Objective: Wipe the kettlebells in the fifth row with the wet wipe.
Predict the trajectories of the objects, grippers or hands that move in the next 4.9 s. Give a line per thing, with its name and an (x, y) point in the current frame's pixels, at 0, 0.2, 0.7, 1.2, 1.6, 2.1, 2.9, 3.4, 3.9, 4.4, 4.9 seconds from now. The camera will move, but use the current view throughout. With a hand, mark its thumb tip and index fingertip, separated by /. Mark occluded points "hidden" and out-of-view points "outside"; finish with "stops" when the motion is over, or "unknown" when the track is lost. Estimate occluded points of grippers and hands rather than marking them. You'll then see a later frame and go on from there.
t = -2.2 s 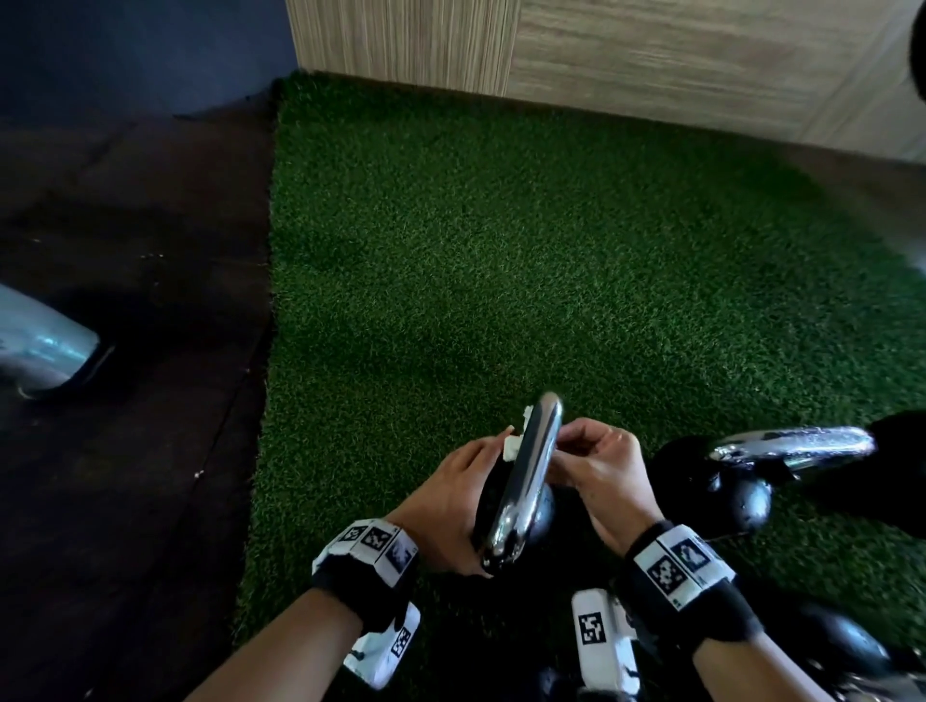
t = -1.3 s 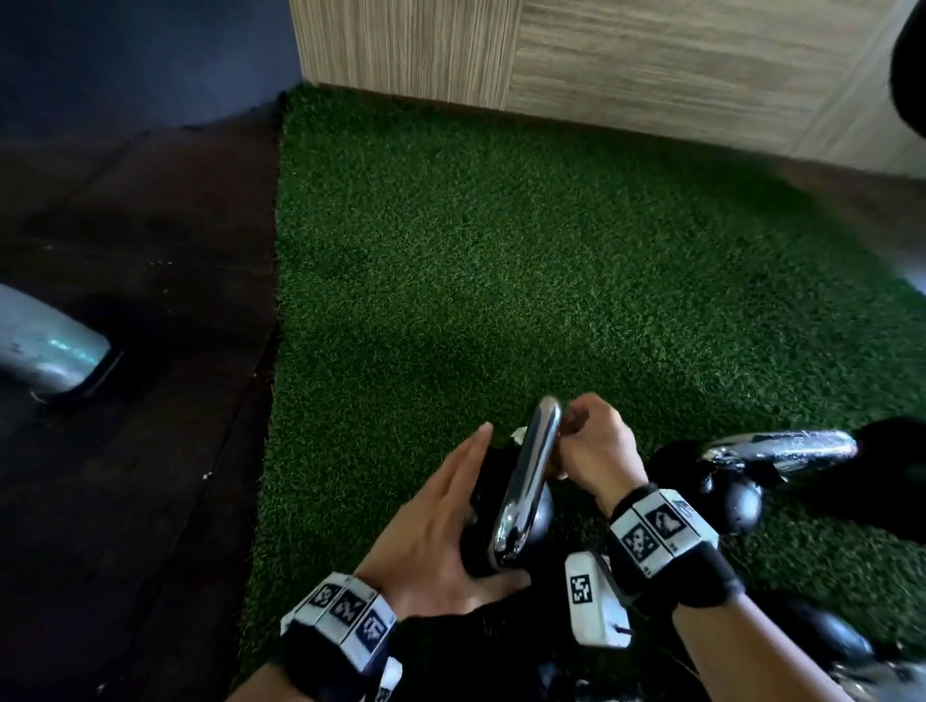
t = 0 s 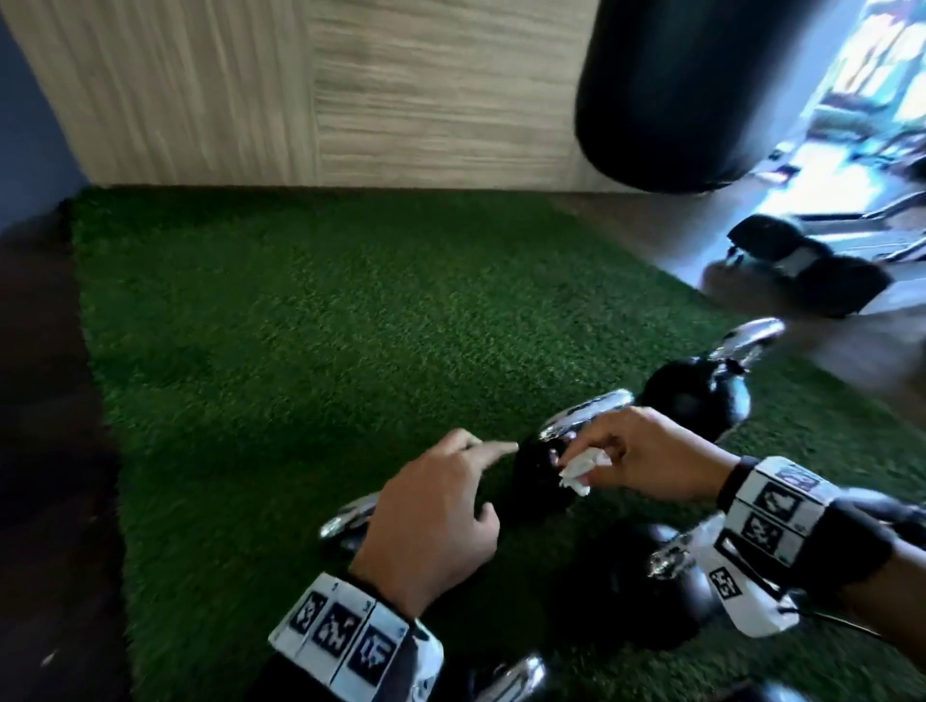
white wet wipe: (582, 468) (637, 412) (643, 377) (605, 397) (614, 395) (623, 397) (642, 424) (626, 380) (609, 389) (592, 408) (555, 426)
black kettlebell with chrome handle: (553, 456) (553, 456) (569, 450) (576, 451) (581, 448) (592, 441) (610, 438) (610, 438) (610, 438) (609, 438) (601, 441)
left hand: (491, 503)/(520, 437) (535, 482)/(536, 453) (577, 470)/(534, 465) (577, 453)/(553, 453) (575, 454)/(556, 454) (576, 449)/(553, 449) (564, 486)/(544, 496) (635, 358)/(616, 362) (605, 386)/(601, 373) (595, 407)/(596, 404) (548, 434)/(547, 415)
right hand: (580, 481)/(564, 464) (633, 423)/(618, 406) (638, 388)/(630, 369) (604, 395)/(593, 388) (612, 397)/(601, 394) (628, 401)/(619, 391) (652, 429)/(641, 414) (619, 381)/(633, 367) (633, 436)/(626, 411) (595, 451)/(584, 433) (588, 451)/(586, 428)

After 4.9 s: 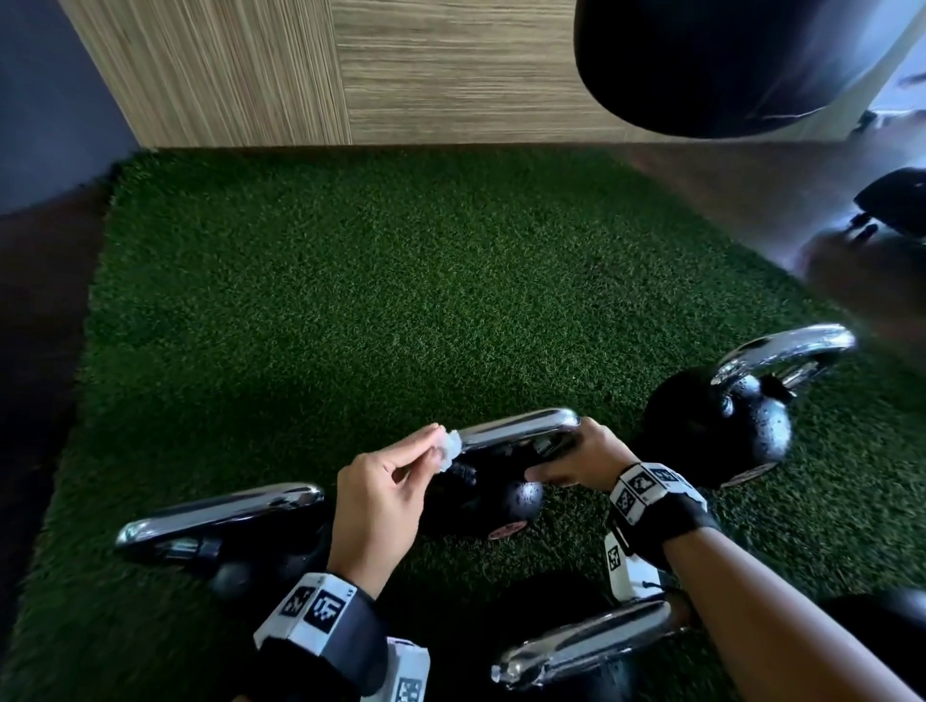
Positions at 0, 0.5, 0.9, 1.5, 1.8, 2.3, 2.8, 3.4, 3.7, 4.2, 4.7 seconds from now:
white wet wipe: (449, 447) (445, 486) (443, 486) (472, 411) (469, 410) (469, 387) (495, 423) (514, 506) (503, 506) (479, 380) (521, 362)
black kettlebell with chrome handle: (499, 478) (497, 476) (498, 479) (491, 462) (490, 461) (489, 460) (492, 462) (498, 447) (493, 451) (488, 465) (488, 465)
left hand: (437, 457)/(441, 433) (443, 489)/(451, 476) (454, 469)/(448, 475) (470, 416)/(475, 417) (476, 417)/(463, 404) (466, 390)/(463, 372) (499, 428)/(487, 419) (527, 516)/(510, 502) (507, 512)/(505, 503) (475, 384)/(473, 368) (450, 413)/(455, 349)
right hand: (527, 476)/(543, 444) (531, 480)/(532, 448) (547, 496)/(553, 453) (529, 462)/(516, 458) (516, 478)/(508, 461) (508, 454)/(507, 460) (517, 470)/(505, 459) (515, 468)/(493, 453) (515, 470)/(501, 455) (506, 399)/(505, 363) (521, 379)/(529, 356)

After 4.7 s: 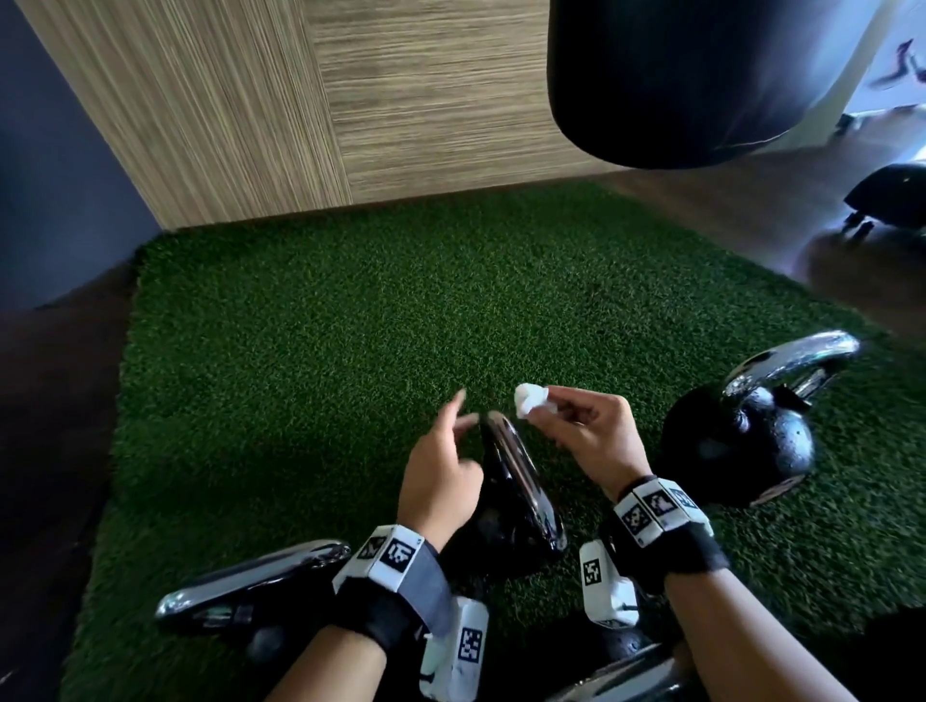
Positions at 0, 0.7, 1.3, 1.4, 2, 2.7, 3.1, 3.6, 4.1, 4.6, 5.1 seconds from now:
white wet wipe: (530, 400) (543, 442) (532, 433) (533, 429) (526, 423) (501, 485) (498, 527) (513, 514) (522, 519) (523, 488) (499, 460)
black kettlebell with chrome handle: (509, 507) (517, 503) (518, 502) (516, 501) (514, 499) (498, 489) (501, 493) (504, 497) (512, 504) (518, 507) (520, 504)
left hand: (466, 456)/(465, 392) (525, 555)/(494, 468) (527, 549)/(513, 488) (525, 544)/(510, 490) (523, 563)/(502, 472) (519, 552)/(500, 470) unknown
right hand: (531, 416)/(537, 393) (543, 447)/(548, 439) (526, 434)/(525, 435) (526, 436)/(528, 422) (527, 435)/(524, 420) (507, 508)/(515, 480) (506, 543)/(509, 510) (515, 522)/(501, 519) (518, 528)/(500, 525) (515, 501)/(493, 489) (515, 462)/(515, 452)

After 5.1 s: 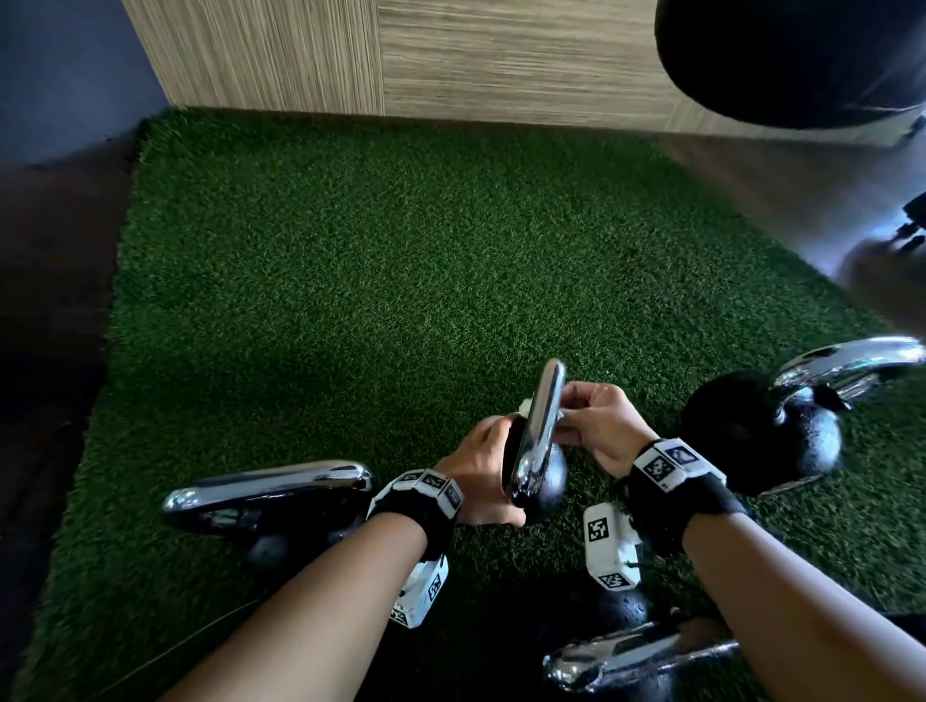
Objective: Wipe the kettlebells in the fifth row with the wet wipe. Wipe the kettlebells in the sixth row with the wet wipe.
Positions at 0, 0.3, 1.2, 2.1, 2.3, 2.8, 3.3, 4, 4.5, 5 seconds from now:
white wet wipe: (528, 410) (532, 395) (580, 378) (618, 419) (654, 416) (720, 603) (693, 653) (751, 642) (746, 615) (702, 625)
black kettlebell with chrome handle: (625, 651) (625, 651) (625, 651) (625, 651) (625, 651) (614, 668) (606, 652) (612, 642) (602, 636) (597, 641)
left hand: (525, 521)/(514, 425) (524, 521)/(513, 424) (544, 545)/(526, 415) (495, 458)/(535, 403) (500, 462)/(528, 382) outside/(551, 625) (607, 675)/(552, 616) (607, 670)/(553, 599) (588, 660)/(540, 603) (597, 686)/(512, 637)
right hand: (544, 415)/(547, 405) (549, 402)/(555, 399) (578, 387)/(577, 346) (622, 424)/(624, 412) (635, 442)/(626, 394) (717, 635)/(673, 575) (721, 660)/(684, 625) (770, 649)/(747, 618) (748, 630)/(737, 595) (710, 650)/(700, 618)

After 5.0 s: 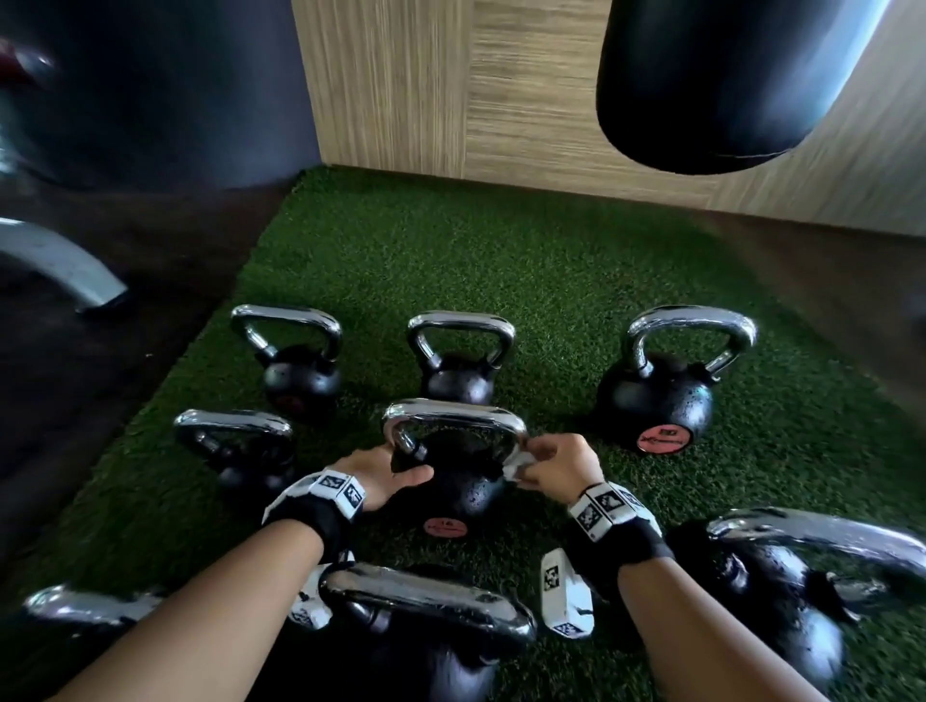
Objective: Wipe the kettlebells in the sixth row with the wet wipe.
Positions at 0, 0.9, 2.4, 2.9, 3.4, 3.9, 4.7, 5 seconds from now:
white wet wipe: (517, 463) (459, 396) (390, 455) (399, 460) (422, 435) (443, 412) (453, 372) (442, 409)
left hand: (431, 473)/(400, 456) (461, 378)/(464, 371) (383, 448)/(392, 449) (410, 450)/(396, 461) (440, 412)/(437, 414) (440, 423)/(437, 416) (441, 382)/(447, 368) (441, 418)/(443, 405)
right hand: (517, 480)/(518, 460) (461, 406)/(487, 342) (481, 469)/(489, 462) (485, 487)/(496, 473) (470, 501)/(474, 501) (445, 469)/(470, 427) stops

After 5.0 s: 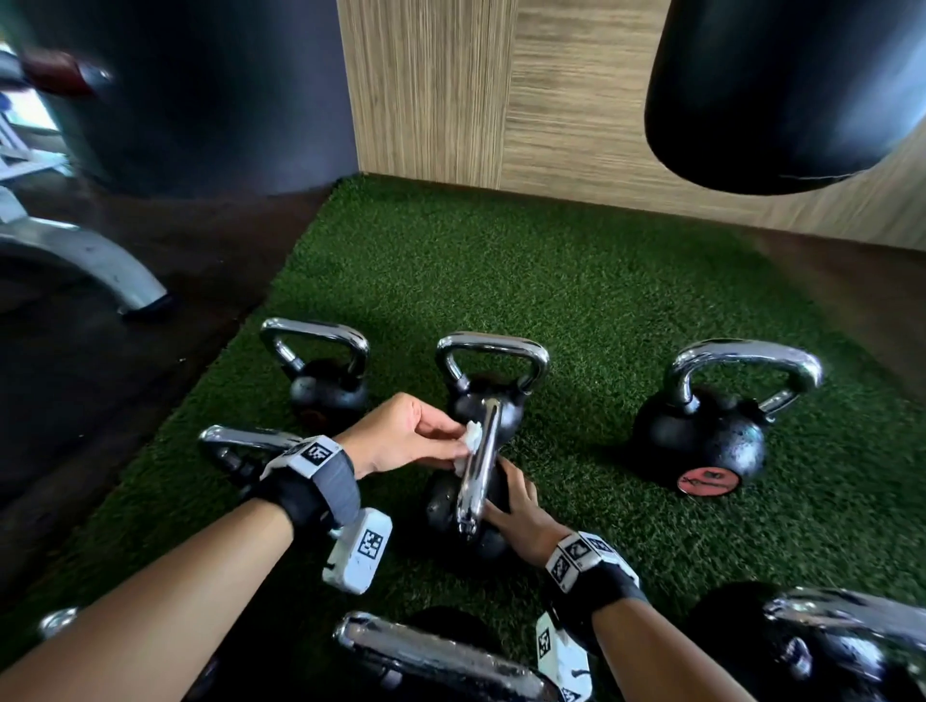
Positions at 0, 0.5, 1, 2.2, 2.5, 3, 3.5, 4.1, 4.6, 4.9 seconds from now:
white wet wipe: (469, 441) (457, 483) (447, 525) (525, 441) (504, 437) (510, 413) (496, 409) (485, 447) (481, 514) (486, 513)
left hand: (468, 452)/(470, 436) (445, 508)/(450, 490) (452, 539)/(454, 521) (450, 571)/(477, 469) (475, 560)/(491, 474) (474, 560)/(483, 464) (472, 556)/(480, 459) (472, 542)/(503, 456) (466, 553)/(469, 489) (470, 559)/(486, 492)
right hand: (469, 501)/(496, 455) (469, 503)/(496, 456) (469, 503)/(496, 457) (518, 447)/(529, 426) (493, 441)/(507, 427) (502, 417)/(504, 403) (507, 419)/(494, 400) (486, 458)/(486, 438) (471, 533)/(485, 513) (486, 524)/(479, 498)

